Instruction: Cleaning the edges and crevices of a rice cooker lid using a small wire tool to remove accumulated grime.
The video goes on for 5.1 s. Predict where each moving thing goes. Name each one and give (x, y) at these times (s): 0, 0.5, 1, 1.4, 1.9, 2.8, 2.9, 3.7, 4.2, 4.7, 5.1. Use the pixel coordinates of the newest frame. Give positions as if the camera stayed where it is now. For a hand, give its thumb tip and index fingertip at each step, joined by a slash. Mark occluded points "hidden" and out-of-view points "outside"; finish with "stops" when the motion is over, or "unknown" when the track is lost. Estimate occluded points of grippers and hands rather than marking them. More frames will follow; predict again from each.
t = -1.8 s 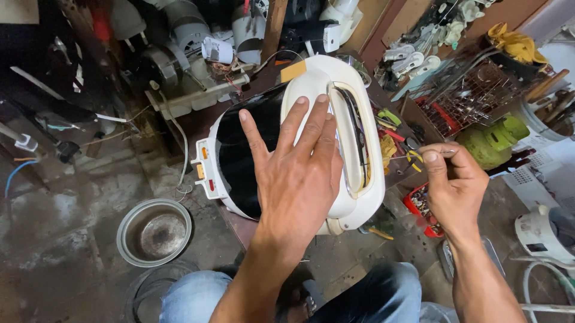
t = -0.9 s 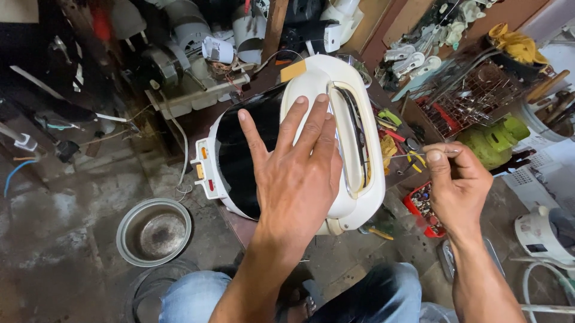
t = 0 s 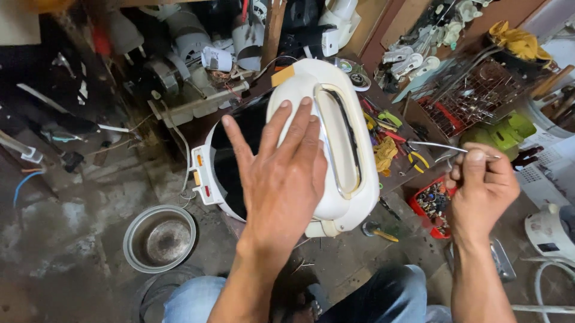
black and white rice cooker: (287, 151) (335, 147) (342, 138) (317, 136) (284, 133) (270, 139) (269, 138) stops
thin metal wire tool: (451, 148) (388, 145) (373, 148) (379, 146) (400, 157) (408, 163) (408, 161) (410, 161) (410, 156) (410, 160) (408, 156)
right hand: (471, 151)/(466, 147) (402, 149)/(399, 142) (381, 148)/(379, 143) (383, 155)/(380, 149) (420, 162)/(412, 159) (427, 157)/(418, 157) (426, 156)/(418, 156) (427, 157)/(421, 157) (427, 151)/(421, 149) (426, 156)/(420, 154) (427, 152)/(422, 149)

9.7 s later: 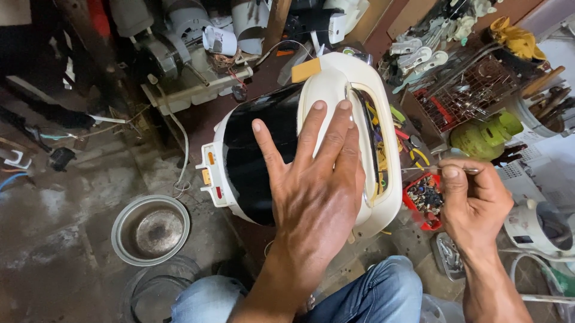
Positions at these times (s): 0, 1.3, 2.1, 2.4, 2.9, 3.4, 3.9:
thin metal wire tool: (434, 168) (436, 177) (437, 179) (436, 173) (435, 171) (439, 177) (482, 166)
right hand: (450, 168)/(449, 164) (451, 176)/(448, 174) (450, 178)/(448, 175) (449, 173)/(448, 171) (449, 171)/(447, 170) (455, 178)/(452, 175) (501, 171)/(497, 167)

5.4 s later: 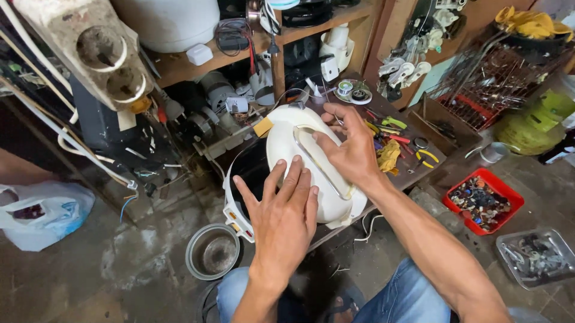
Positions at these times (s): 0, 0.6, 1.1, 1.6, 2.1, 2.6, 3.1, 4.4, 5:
black and white rice cooker: (296, 173) (300, 191) (308, 187) (324, 184) (322, 179) (302, 182) (294, 186) stops
thin metal wire tool: (339, 120) (340, 124) (425, 114) (377, 149) (371, 149) (379, 152) (385, 141) (363, 147) (363, 147)
left hand: (316, 192)/(309, 174) (302, 140)/(304, 120) (305, 142)/(311, 129) (294, 148)/(299, 129) (303, 143)/(307, 126) (303, 136)/(310, 125) (297, 134)/(307, 124) stops
right hand: (318, 138)/(325, 108) (313, 147)/(327, 110) (428, 116)/(421, 106) (379, 147)/(376, 142) (378, 148)/(377, 143) (380, 153)/(377, 150) (408, 133)/(401, 134) (377, 130)/(372, 136) (373, 131)/(369, 138)

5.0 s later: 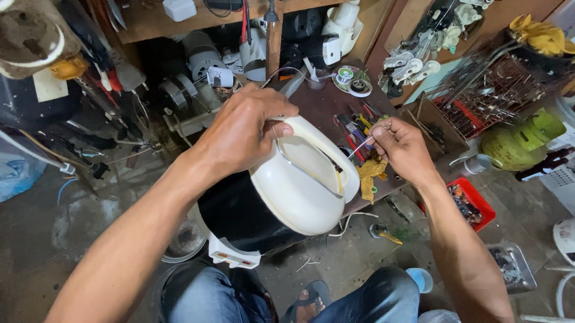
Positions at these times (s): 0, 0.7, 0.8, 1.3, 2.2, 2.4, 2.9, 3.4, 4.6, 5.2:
thin metal wire tool: (362, 144) (361, 143) (361, 143) (362, 146) (362, 144) (362, 145) (362, 144) (425, 185) (354, 186) (353, 187)
right hand: (376, 127)/(370, 135) (375, 125)/(368, 133) (374, 125)/(368, 134) (372, 128)/(368, 136) (373, 127)/(368, 133) (374, 127)/(368, 133) (373, 128)/(368, 132) (442, 189)/(437, 185) (368, 201)/(365, 196) (367, 196)/(359, 196)

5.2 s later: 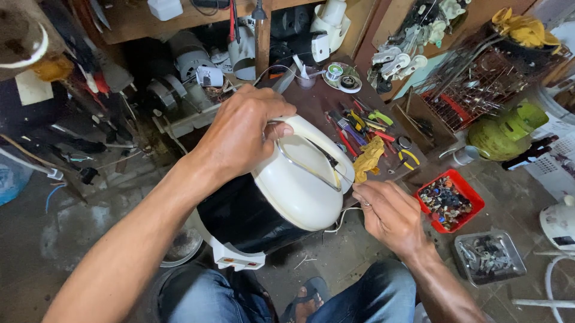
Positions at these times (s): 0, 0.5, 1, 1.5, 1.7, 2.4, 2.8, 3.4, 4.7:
black and white rice cooker: (276, 186) (276, 186) (291, 188) (290, 189) (284, 191) (282, 193) (290, 195) stops
thin metal wire tool: (347, 180) (352, 187) (368, 155) (355, 151) (355, 156) (393, 163) (404, 185) (364, 181) (351, 171)
left hand: (282, 129)/(295, 115) (280, 130)/(293, 113) (274, 128)/(280, 109) (273, 129)/(275, 110) (275, 127)/(279, 110) (280, 127)/(287, 112) (287, 137)/(293, 117) (289, 138)/(295, 117) (289, 144)/(296, 121)
right hand: (361, 189)/(353, 189) (369, 203)/(364, 199) (378, 159)/(378, 153) (359, 154)/(359, 150) (358, 158)/(358, 154) (411, 174)/(407, 170) (412, 198)/(417, 184) (373, 197)/(377, 188) (361, 189)/(363, 180)

